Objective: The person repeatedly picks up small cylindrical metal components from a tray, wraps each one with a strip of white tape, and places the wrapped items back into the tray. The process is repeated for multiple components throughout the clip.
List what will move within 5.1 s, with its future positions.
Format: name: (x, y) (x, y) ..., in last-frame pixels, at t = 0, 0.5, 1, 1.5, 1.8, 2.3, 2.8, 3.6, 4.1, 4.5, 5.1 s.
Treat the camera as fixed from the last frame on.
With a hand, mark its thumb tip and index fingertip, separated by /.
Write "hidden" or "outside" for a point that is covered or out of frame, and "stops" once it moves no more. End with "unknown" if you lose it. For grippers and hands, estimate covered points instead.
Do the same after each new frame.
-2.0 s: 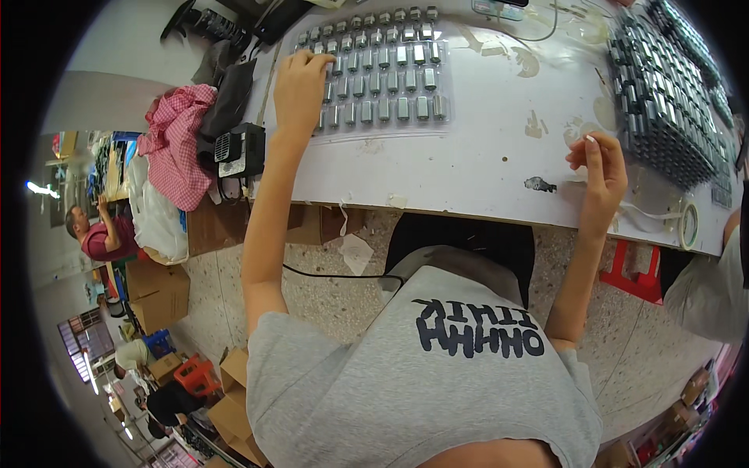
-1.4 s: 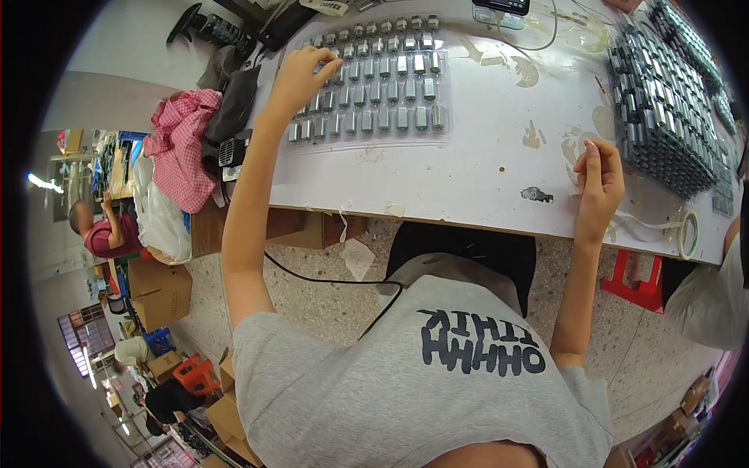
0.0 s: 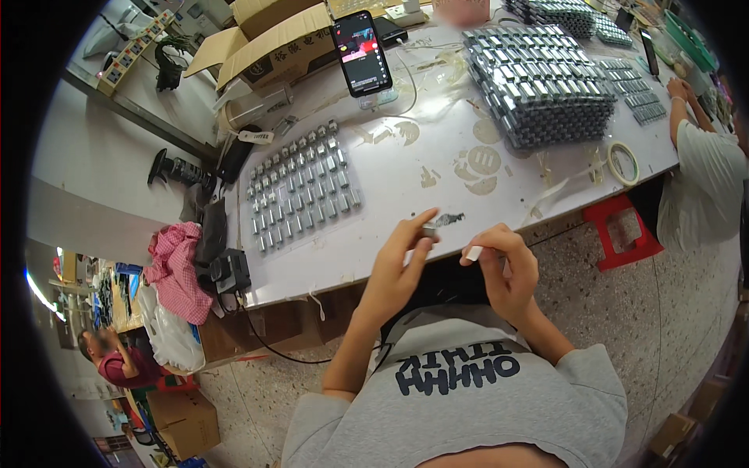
small silver motor: (429, 233) (455, 247) (445, 254) (443, 251) (445, 248) (440, 240) (445, 211) (450, 209) (443, 207) (468, 208) (447, 211)
left hand: (430, 242)/(433, 212) (460, 266)/(455, 216) (446, 283)/(437, 231) (442, 276)/(436, 228) (443, 274)/(436, 228) (454, 269)/(420, 211) (443, 226)/(430, 183) (443, 224)/(440, 184) (437, 227)/(428, 192) (456, 214)/(457, 178) (444, 229)/(441, 194)
right hand: (478, 246)/(477, 242) (483, 269)/(479, 268) (455, 261)/(467, 263) (447, 255)/(469, 256) (435, 252)/(452, 250) (459, 236)/(464, 244) (458, 213)/(457, 214) (469, 216)/(468, 217) (454, 224)/(452, 207) (469, 217)/(473, 213) (447, 221)/(455, 216)

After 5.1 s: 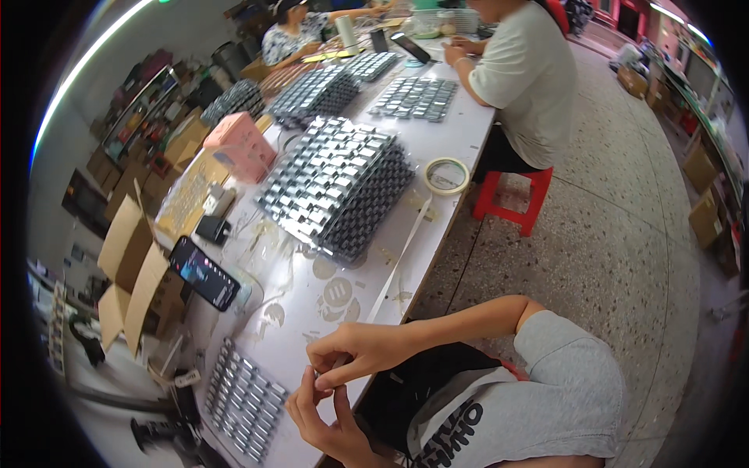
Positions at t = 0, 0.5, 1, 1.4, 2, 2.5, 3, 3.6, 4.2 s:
small silver motor: (320, 378) (352, 367) (346, 370) (350, 380) (351, 374) (344, 363) (339, 365) (353, 362) (352, 352)
left hand: (333, 386)/(306, 369) (365, 382)/(327, 366) (362, 384)/(329, 363) (377, 394)/(328, 367) (363, 384)/(326, 355) (348, 371)/(318, 347) (354, 374)/(318, 349) (373, 378)/(343, 333) (361, 364)/(334, 338)
right hand: (325, 385)/(332, 372) (355, 352)/(357, 350) (351, 363)/(358, 359) (361, 369)/(372, 362) (369, 368)/(374, 357) (353, 360)/(359, 352) (347, 362)/(353, 358) (357, 361)/(361, 360) (367, 348)/(373, 342)

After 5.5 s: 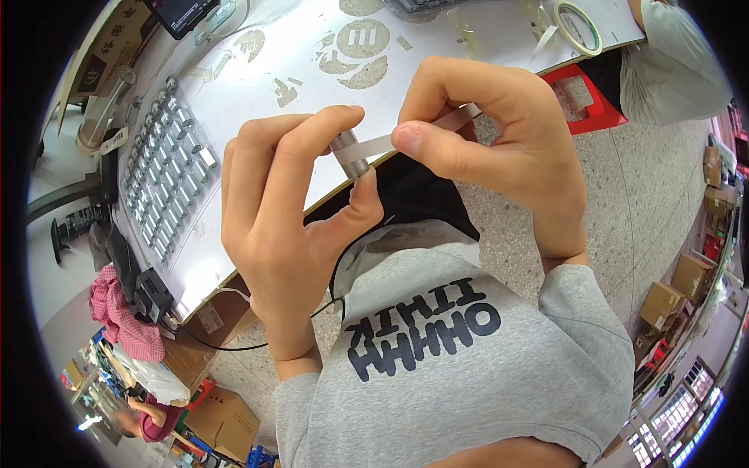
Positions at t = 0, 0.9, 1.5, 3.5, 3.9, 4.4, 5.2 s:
small silver motor: (349, 153) (340, 167) (369, 129) hidden hidden hidden (305, 190)
roll of white tape: (577, 28) (577, 28) (577, 28) (608, 32) (594, 28) (590, 24) (567, 35)
left hand: (346, 173)/(343, 118) (357, 230)/(264, 87) (388, 159)/(326, 68) (365, 177)/(376, 164) (374, 188)/(384, 178) (384, 177)/(401, 155) (280, 176)/(334, 162)
right hand: (407, 139)/(421, 142) (371, 139)/(371, 160) (374, 124)/(380, 127) (377, 205)/(393, 195) (380, 213)/(380, 199) (401, 195)/(402, 189) (403, 94)/(408, 92)

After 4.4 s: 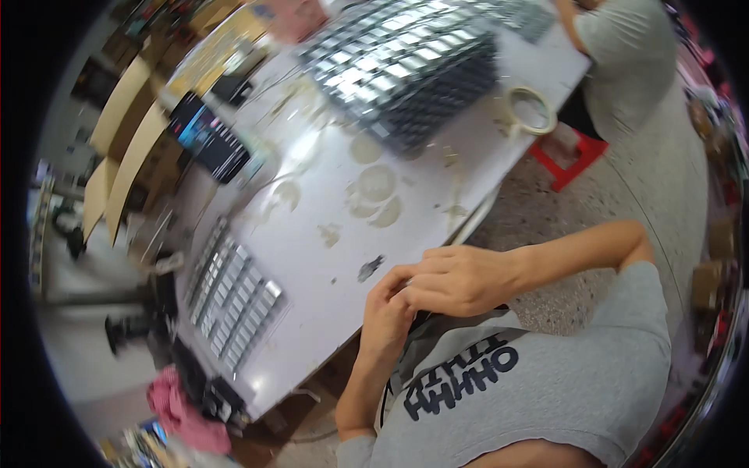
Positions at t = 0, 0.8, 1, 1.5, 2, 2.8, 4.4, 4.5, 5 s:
small silver motor: hidden (361, 309) (315, 320) (228, 337) (235, 329) (214, 305) hidden hidden hidden
roll of white tape: (530, 111) (500, 145) (508, 139) (500, 142) (501, 144) (503, 140) (534, 123) stops
left hand: (415, 288)/(424, 270) (343, 302)/(379, 286) (258, 338)/(254, 320) (234, 341)/(224, 329) (238, 335)/(226, 327) (213, 307)/(210, 302) (222, 301)/(214, 295) (225, 304)/(217, 296) (215, 308)/(205, 302)
right hand: (430, 299)/(430, 296) (415, 230)/(418, 229) (413, 199)/(412, 198) (406, 188)/(408, 187) (404, 194)/(406, 191) (407, 193)/(407, 191) (390, 209)/(393, 206) (389, 210)/(394, 208) (390, 213)/(395, 211)

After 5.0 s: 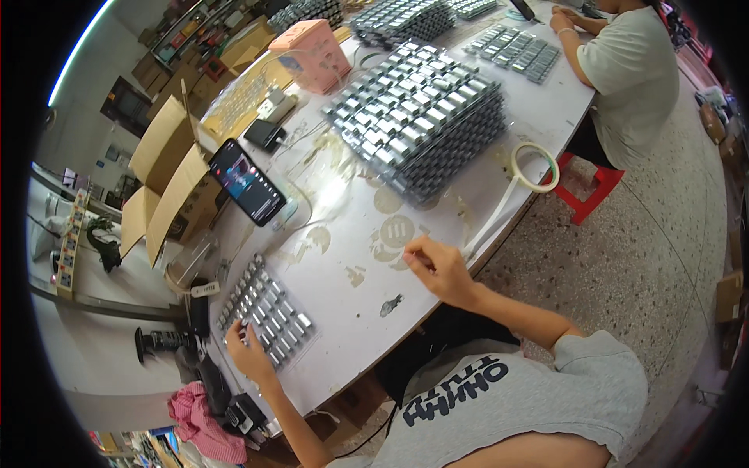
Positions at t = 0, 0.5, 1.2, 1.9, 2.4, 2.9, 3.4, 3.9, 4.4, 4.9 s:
small silver motor: (243, 331) (324, 328) (358, 289) (280, 405) (278, 394) (276, 382) (274, 370) (305, 355) (328, 344) (345, 334)
roll of white tape: (535, 167) (535, 163) (530, 161) (532, 172) (521, 183) (518, 185) (522, 176) (504, 193) (500, 194) (478, 206)
left hand: (249, 330)/(240, 324) (320, 339)/(310, 330) (366, 305)/(354, 295) (302, 408)/(327, 370) outside outside/(545, 460) (314, 366)/(319, 342) outside/(523, 456) outside/(526, 438) (364, 337)/(357, 315)
right hand: (410, 256)/(414, 254) (405, 269)/(397, 253) (417, 266)/(415, 262) (423, 236)/(420, 233) (421, 235)/(417, 231) (421, 235)/(417, 233) (424, 245)/(419, 242) (430, 254)/(425, 251) (431, 249)/(426, 244) (436, 264)/(426, 260)

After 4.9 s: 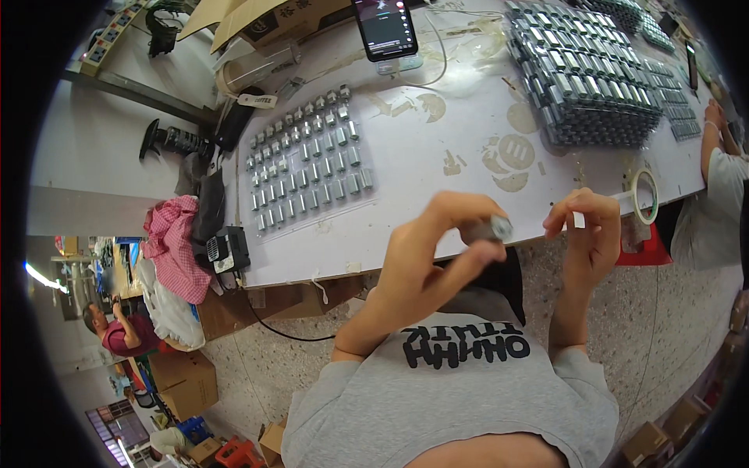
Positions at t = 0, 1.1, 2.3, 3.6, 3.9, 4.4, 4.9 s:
small silver motor: (491, 229) (511, 256) (489, 253) (490, 239) (500, 269) (490, 237) (494, 225)
roll of white tape: (645, 197) (491, 312) hidden hidden hidden hidden hidden
left hand: (490, 243)/(490, 212) (526, 289)/(525, 224) (477, 278)/(493, 219) (507, 269)/(483, 199) (517, 320)/(509, 222) (499, 302)/(473, 186) (487, 238)/(493, 198)
right hand: (571, 213)/(571, 204) (554, 312)/(549, 302) (503, 268)/(525, 263) (513, 247)/(514, 239) (512, 261)/(504, 253) (506, 237)/(482, 240) (489, 222)/(500, 225)

